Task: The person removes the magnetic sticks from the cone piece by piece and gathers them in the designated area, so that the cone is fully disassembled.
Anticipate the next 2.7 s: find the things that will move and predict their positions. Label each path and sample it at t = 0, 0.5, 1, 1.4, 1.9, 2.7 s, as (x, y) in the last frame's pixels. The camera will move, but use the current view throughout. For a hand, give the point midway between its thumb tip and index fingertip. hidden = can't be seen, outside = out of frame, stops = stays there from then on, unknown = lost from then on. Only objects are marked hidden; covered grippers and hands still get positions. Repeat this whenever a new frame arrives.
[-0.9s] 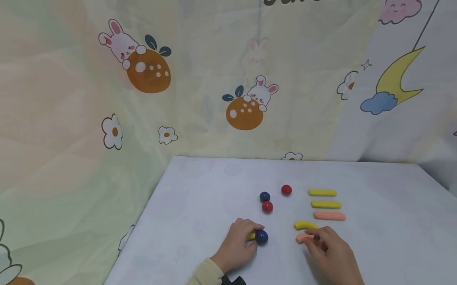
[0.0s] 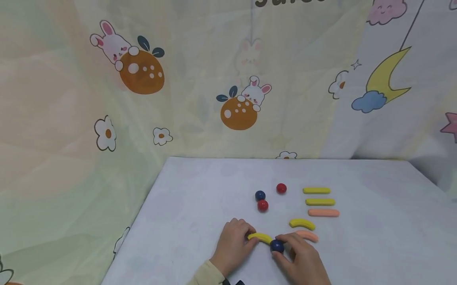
dark blue magnetic ball: (277, 246) (284, 209) (274, 203) stops
left hand: (259, 237) (254, 234) (254, 233) (255, 234) (247, 223) unknown
right hand: (276, 248) (285, 210) (276, 202) (279, 199) (260, 240) unknown

